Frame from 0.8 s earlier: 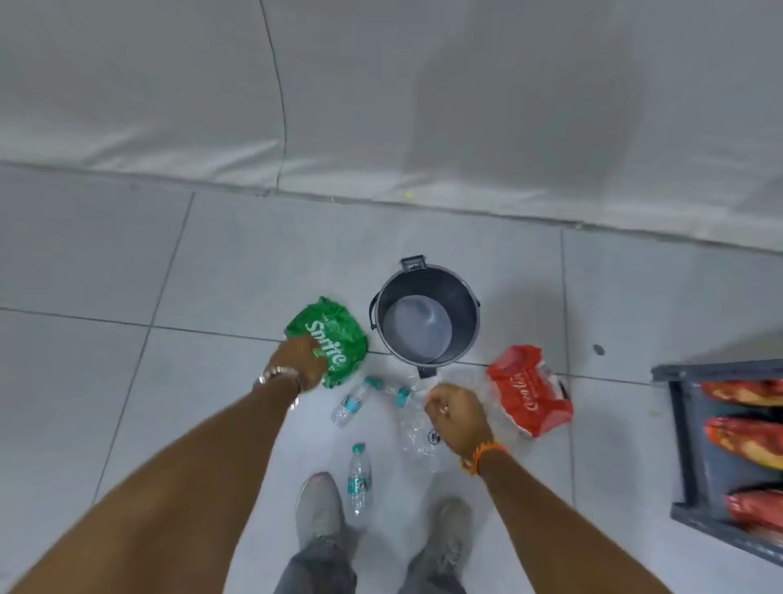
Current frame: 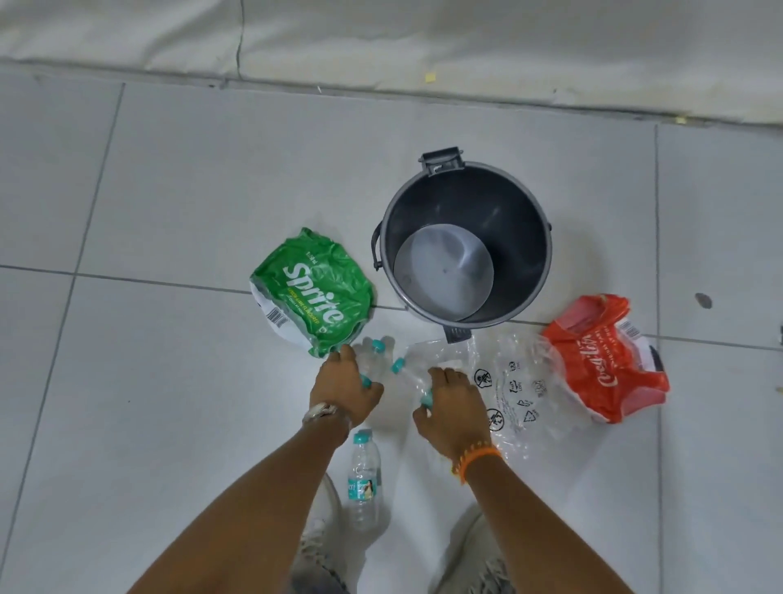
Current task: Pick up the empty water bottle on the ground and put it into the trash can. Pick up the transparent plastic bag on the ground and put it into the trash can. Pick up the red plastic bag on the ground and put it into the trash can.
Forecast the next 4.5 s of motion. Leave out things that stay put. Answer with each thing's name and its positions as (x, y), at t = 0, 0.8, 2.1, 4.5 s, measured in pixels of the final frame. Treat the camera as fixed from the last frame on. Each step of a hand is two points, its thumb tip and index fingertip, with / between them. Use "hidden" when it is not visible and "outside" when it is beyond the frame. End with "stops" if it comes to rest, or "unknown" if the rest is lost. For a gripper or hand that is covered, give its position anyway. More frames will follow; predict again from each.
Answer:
small clear water bottle with teal label: (366, 372) (457, 280) (457, 280) hidden
small clear water bottle with teal label: (421, 389) (498, 240) (498, 240) hidden
red Coca-Cola plastic bag: (606, 358) (606, 358) (606, 358) (467, 214)
left hand: (375, 384)/(354, 358) (391, 223)/(381, 208) (385, 222)/(387, 207) (391, 227)/(393, 207)
right hand: (424, 407)/(430, 373) (509, 303)/(526, 298) (540, 293)/(574, 289) (449, 248)/(464, 187)

